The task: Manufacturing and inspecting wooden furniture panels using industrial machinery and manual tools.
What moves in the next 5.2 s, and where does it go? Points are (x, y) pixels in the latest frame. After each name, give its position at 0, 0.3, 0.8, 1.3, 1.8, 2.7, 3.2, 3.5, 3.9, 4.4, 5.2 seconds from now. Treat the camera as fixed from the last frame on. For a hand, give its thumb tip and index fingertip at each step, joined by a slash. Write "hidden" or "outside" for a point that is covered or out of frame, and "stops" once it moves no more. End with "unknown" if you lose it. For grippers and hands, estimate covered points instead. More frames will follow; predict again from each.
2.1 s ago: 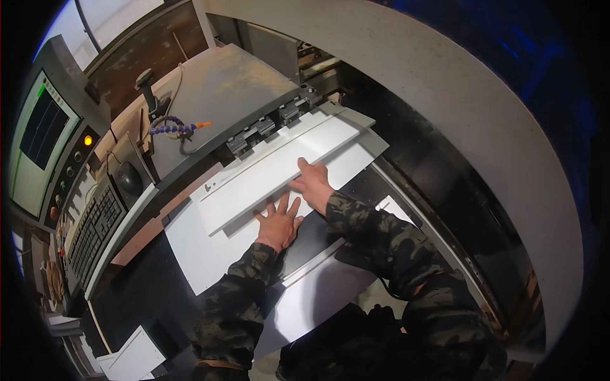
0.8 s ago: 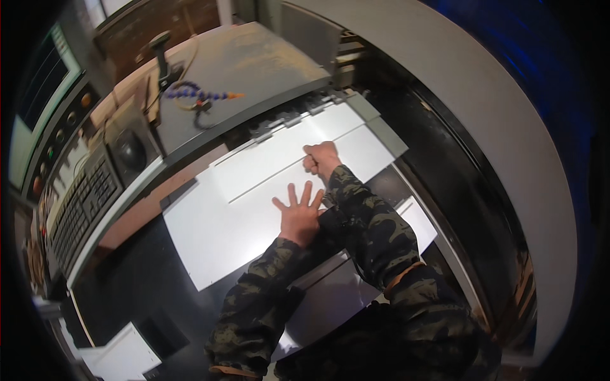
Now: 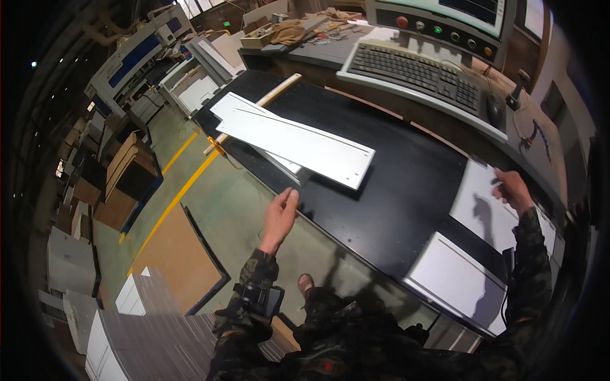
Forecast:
white grooved panel with holes: (295, 143) (293, 143) (267, 130) (269, 130) (269, 130) (269, 130) (269, 130) (269, 130) (269, 130) (263, 129) hidden
stack of long white panels: (272, 155) (272, 155) (272, 155) (272, 155) (272, 155) (272, 155) (272, 155) (272, 155) (272, 155) (262, 130) (279, 141)
orange air blow gun: (215, 146) (215, 146) (215, 146) (215, 146) (237, 138) (295, 157) (279, 196) (270, 203) (232, 151) (216, 148) (216, 148)
left hand: (295, 193)/(293, 190) (268, 144)/(255, 150) (246, 125)/(236, 132) (203, 131)/(204, 129) (223, 117)/(237, 113) (248, 145)/(254, 132) (247, 143)/(252, 129) (244, 143)/(250, 129) (235, 112)/(239, 103) (239, 101)/(245, 111) (226, 124)/(235, 112)
right hand: (495, 168)/(496, 184) (369, 170)/(377, 189) (319, 166)/(333, 186) (328, 164)/(343, 173) (218, 144)/(227, 125) (282, 154)/(305, 161) (260, 192)/(290, 199) (253, 200)/(283, 203) (225, 154)/(231, 146) (289, 146)/(305, 141) (346, 194)/(366, 191)

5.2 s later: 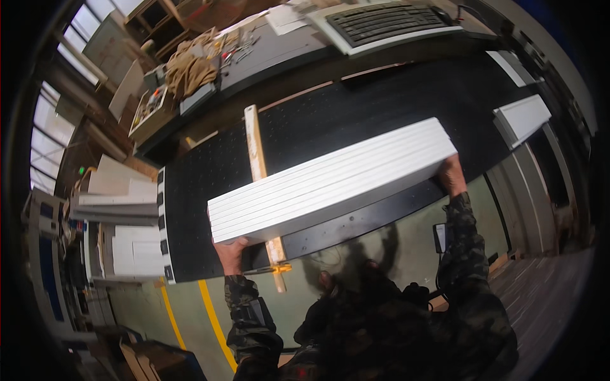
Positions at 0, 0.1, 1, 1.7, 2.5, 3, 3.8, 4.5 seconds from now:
stack of long white panels: (332, 181) (332, 189) (332, 189) (353, 183) outside outside outside outside
left hand: (247, 236)/(228, 215) (248, 244)/(232, 225) (253, 246)/(237, 226) (253, 223)/(243, 207) (316, 341)/(338, 331) outside outside outside
right hand: (441, 149)/(431, 138) (442, 153)/(436, 145) (451, 146)/(441, 141) (477, 193)/(460, 182) outside outside outside outside

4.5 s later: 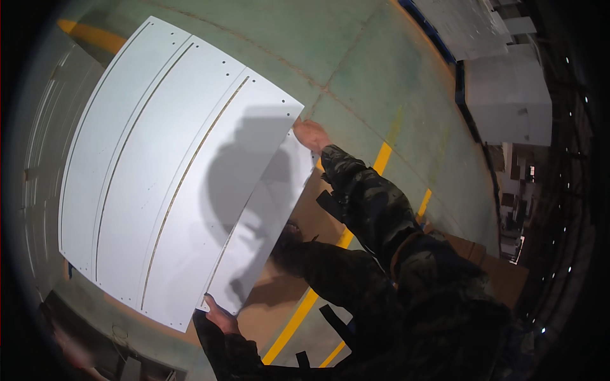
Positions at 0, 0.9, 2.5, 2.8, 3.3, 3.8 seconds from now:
stack of long white panels: (262, 224) (272, 221) (243, 213) (243, 213) (243, 213) hidden
left hand: (206, 295)/(208, 291) (203, 302)/(202, 297) (171, 327)/(190, 325) (134, 348)/(139, 336) (232, 262)/(233, 245) (372, 325)/(368, 313)
right hand: (295, 111)/(300, 131) (288, 127)/(287, 140) (281, 196)/(260, 198) (372, 279)/(350, 281) outside outside

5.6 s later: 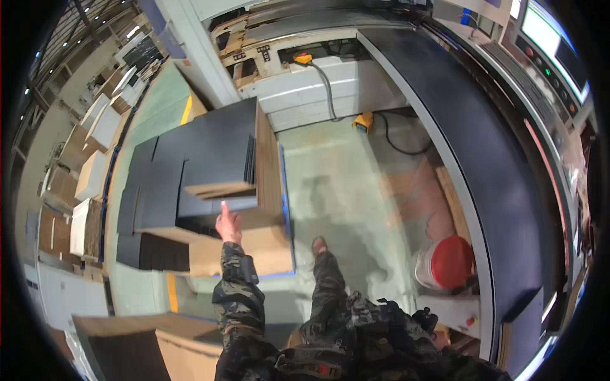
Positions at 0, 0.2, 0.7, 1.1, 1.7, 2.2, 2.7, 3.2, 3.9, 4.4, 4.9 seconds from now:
dark grey panel: (219, 160) (223, 172) (219, 183) (229, 135) (329, 63) (332, 47) (357, 44) (401, 45) (412, 49) (400, 44) (395, 47)
left hand: (222, 200)/(227, 210) (219, 189)/(223, 198) (210, 216)/(215, 216) (223, 169)/(219, 172) (299, 85)/(305, 78) (316, 63)/(322, 60) (340, 58)/(344, 55) (377, 55)/(386, 52) (381, 55)/(385, 39) (383, 63)/(390, 79) (361, 39)/(374, 45)
right hand: (427, 339)/(427, 336) (434, 317)/(435, 315) (414, 215)/(414, 224) (392, 163)/(391, 168) (415, 133)/(413, 133) (454, 154)/(462, 150) (459, 151)/(466, 150) (442, 62)/(429, 66) (447, 69)/(436, 70) (393, 62)/(387, 64) (384, 92)/(384, 94)

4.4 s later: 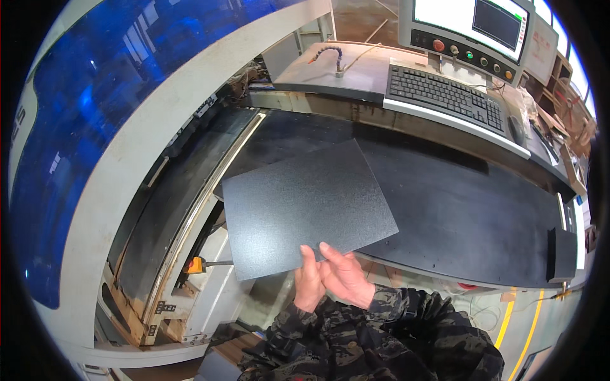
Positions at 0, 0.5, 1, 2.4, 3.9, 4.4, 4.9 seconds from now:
dark grey panel: (307, 208) (301, 216) (262, 230) (281, 137) (280, 125) hidden hidden
dark grey panel with two holes: hidden hidden (293, 126) (376, 207) (374, 204) (388, 201) (402, 215)
left hand: (305, 247)/(322, 247) (254, 251)/(271, 233) (235, 264)/(239, 258) (268, 145)/(270, 146) (293, 140)/(277, 145) (285, 136)/(264, 136) (341, 194)/(336, 181)
right hand: (324, 245)/(318, 253) (348, 289)/(340, 277) (368, 164)/(370, 154) (401, 250)/(410, 237) (387, 245)/(397, 232) (378, 235)/(389, 224) (402, 232)/(421, 227)

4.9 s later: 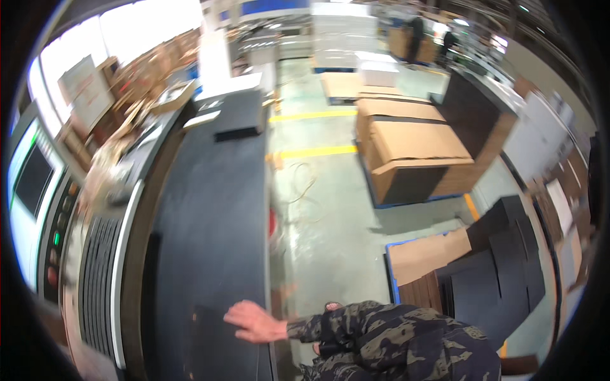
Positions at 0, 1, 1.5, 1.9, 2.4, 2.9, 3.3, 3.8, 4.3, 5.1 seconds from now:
dark grey panel with two holes: (224, 343) (227, 137) (229, 147) (232, 128) stops
yellow air blow gun: (277, 103) (277, 103) (270, 119) (289, 73) (243, 97) (233, 99) (228, 122) (231, 109) (268, 112) (271, 120)
left hand: outside (209, 160)/(208, 167) (217, 158)/(210, 167) (256, 123)/(242, 120) (258, 128)/(250, 122) (259, 129)/(251, 122) (264, 126)/(252, 123) (265, 132)/(254, 126) (263, 126)/(250, 123) (301, 120)/(299, 122)
right hand: (240, 333)/(228, 316) (279, 125)/(284, 121) (268, 130)/(269, 125) (281, 85)/(282, 74) (250, 104)/(251, 101) (240, 105)/(240, 103) (239, 128)/(236, 127) (239, 115)/(238, 114) (278, 111)/(271, 112) (296, 97)/(289, 97)

